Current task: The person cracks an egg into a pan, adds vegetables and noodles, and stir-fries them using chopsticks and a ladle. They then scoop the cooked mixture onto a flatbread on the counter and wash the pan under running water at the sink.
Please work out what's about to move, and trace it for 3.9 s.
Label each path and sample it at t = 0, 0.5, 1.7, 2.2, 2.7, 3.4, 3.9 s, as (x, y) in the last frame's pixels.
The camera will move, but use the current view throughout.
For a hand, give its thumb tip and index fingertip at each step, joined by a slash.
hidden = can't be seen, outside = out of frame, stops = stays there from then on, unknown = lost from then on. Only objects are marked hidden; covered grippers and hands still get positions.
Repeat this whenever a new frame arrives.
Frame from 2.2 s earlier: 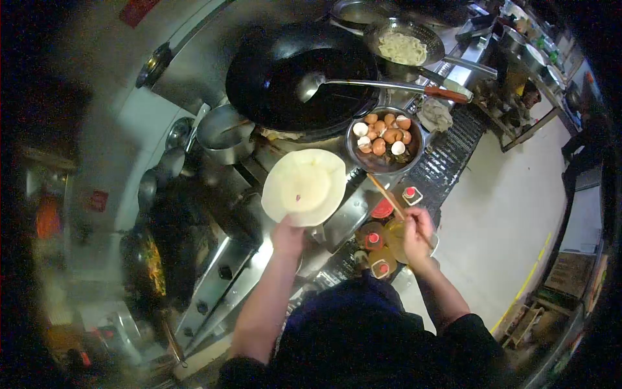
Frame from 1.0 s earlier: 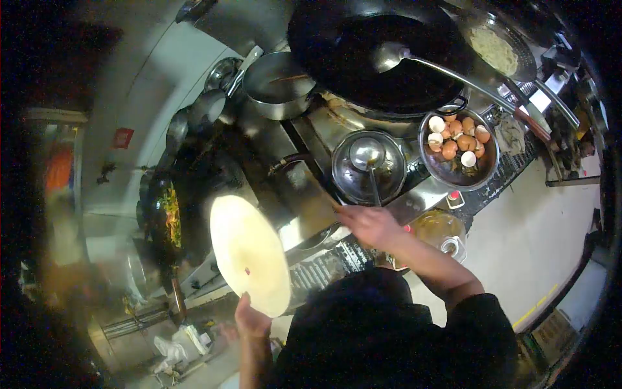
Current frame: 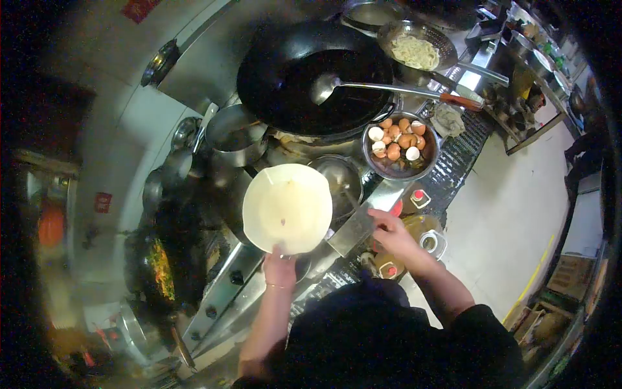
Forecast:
cream plate: (287, 208) (329, 198) (162, 316) stops
steel ladle: (335, 179) (411, 206) (146, 257) (157, 286) (160, 296) (154, 290) (153, 277)
black wok with wooden handle: (158, 273) (158, 273) (156, 289) (156, 279) (156, 286) (151, 289) (150, 289)
left hand: (276, 245)/(277, 238) (317, 223)/(318, 220) (183, 354)/(185, 345) (186, 350)/(191, 343) (187, 357)/(191, 349) (180, 361)/(185, 346) (181, 361)/(186, 348)
right hand: (375, 234)/(370, 214) (413, 261)/(412, 244) (148, 270)/(147, 264) (159, 291)/(158, 285) (161, 299)/(161, 294) (158, 293)/(155, 290) (153, 283)/(152, 278)

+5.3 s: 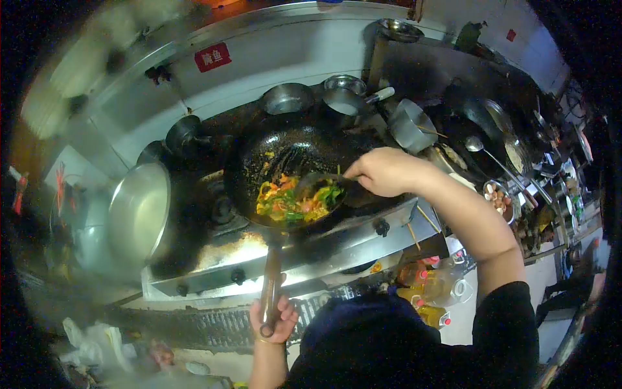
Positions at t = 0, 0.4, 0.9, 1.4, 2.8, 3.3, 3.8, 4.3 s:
steel ladle: (327, 179) (315, 167) (315, 150) (340, 177) hidden hidden hidden hidden
black wok with wooden handle: (289, 175) (290, 173) (289, 174) (290, 174) (275, 167) stops
left hand: (251, 300)/(279, 279) (259, 295)/(281, 282) (274, 295)/(277, 289) (259, 304)/(273, 293) (423, 321)/(424, 321) (396, 304)/(396, 301) (438, 330)/(438, 331) (474, 349)/(467, 351)
right hand: (359, 179)/(347, 174) (360, 174)/(350, 166) (333, 157)/(327, 150) (378, 184)/(369, 176) outside (488, 349)/(483, 357) (547, 225)/(541, 226) (539, 195)/(538, 197)

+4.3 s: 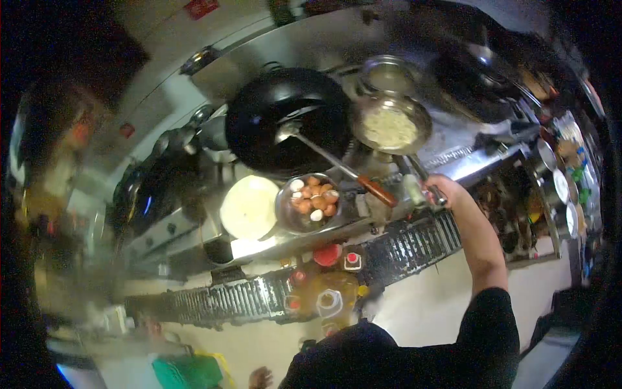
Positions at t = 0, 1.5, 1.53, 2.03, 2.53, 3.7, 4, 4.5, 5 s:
long-handled metal strainer: (391, 124) (114, 184) (112, 185) (96, 181) (136, 153) (365, 126) (262, 116) (180, 172) (180, 172)
flat noodles: (390, 128) (126, 168) (123, 169) (136, 203) (136, 203) (136, 203) (136, 203) (136, 203) (141, 200)

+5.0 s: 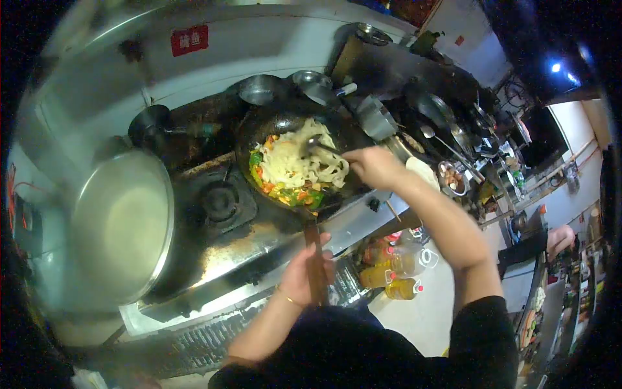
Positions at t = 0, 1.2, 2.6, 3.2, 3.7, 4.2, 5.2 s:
steel ladle: (324, 148) (347, 124) (316, 144) (332, 164) (350, 170) (349, 159) (390, 132)
black wok with wooden handle: (296, 159) (303, 160) (302, 164) (306, 161) (306, 163) (314, 162) (312, 147)
flat noodles: (300, 158) (295, 163) (295, 174) (295, 167) (298, 172) (308, 174) (304, 134)
left hand: (315, 245)/(326, 237) (324, 248)/(334, 242) (324, 251)/(336, 243) (323, 250)/(339, 244) (322, 250)/(337, 244) (322, 249)/(336, 242) (329, 262)/(334, 245)
right hand: (360, 168)/(351, 161) (379, 145)/(367, 137) (339, 156)/(327, 149) (379, 180)/(363, 174) (391, 176)/(375, 169) (387, 171)/(370, 167) (418, 196)/(414, 176)

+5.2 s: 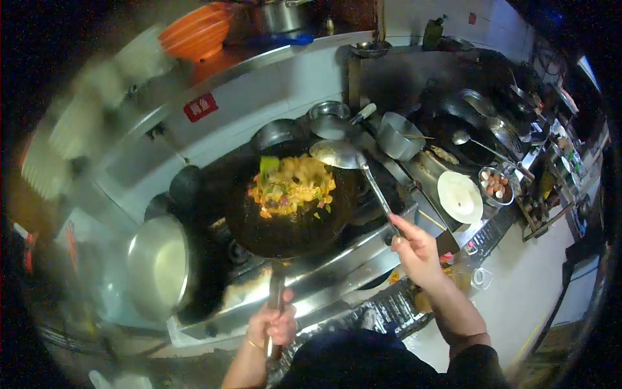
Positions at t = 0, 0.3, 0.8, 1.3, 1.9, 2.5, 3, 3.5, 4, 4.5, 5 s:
cream plate: (460, 197) (460, 197) (460, 197) (460, 197) (460, 197) (460, 197) (467, 198) (508, 283) outside hidden hidden
steel ladle: (363, 170) (347, 163) (350, 189) (348, 204) (325, 231) (335, 241) stops
black wok with wooden handle: (289, 202) (280, 167) (293, 208) (291, 215) (296, 214) (289, 209) stops
flat noodles: (293, 186) (283, 177) (296, 215) (291, 212) stops
left hand: (274, 313)/(287, 298) (272, 269)/(282, 258) (274, 299)/(286, 287) (279, 313)/(290, 299) (268, 298)/(297, 291) (302, 321)/(314, 320) (347, 332)/(356, 333) (470, 330)/(478, 314) outside outside (482, 364)/(481, 365)
right hand: (396, 243)/(391, 220) (382, 234)/(380, 209) (384, 248)/(383, 224) (387, 250)/(385, 230) (345, 265)/(352, 249) (472, 238)/(468, 240) (472, 214)/(467, 216) (508, 311)/(503, 307) outside unknown

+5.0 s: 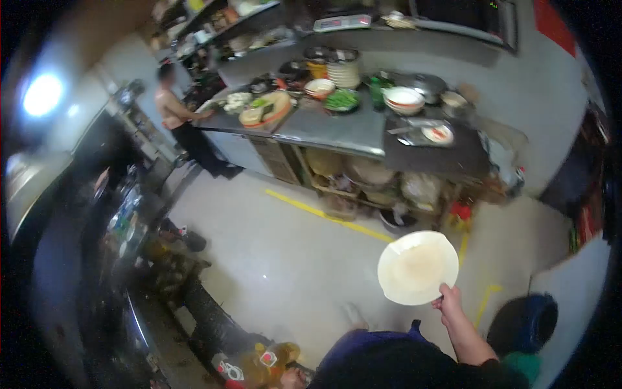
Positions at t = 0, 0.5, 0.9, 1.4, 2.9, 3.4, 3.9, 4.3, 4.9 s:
cream plate: (418, 267) (344, 180) (350, 129) (348, 124) hidden hidden hidden hidden hidden
left hand: (296, 368)/(297, 369) (269, 283)/(266, 282) (290, 305)/(286, 306) (296, 284)/(294, 286) outside unknown
right hand: (442, 284)/(438, 285) (376, 194)/(374, 197) (366, 143)/(364, 149) (339, 155)/(339, 159) outside unknown

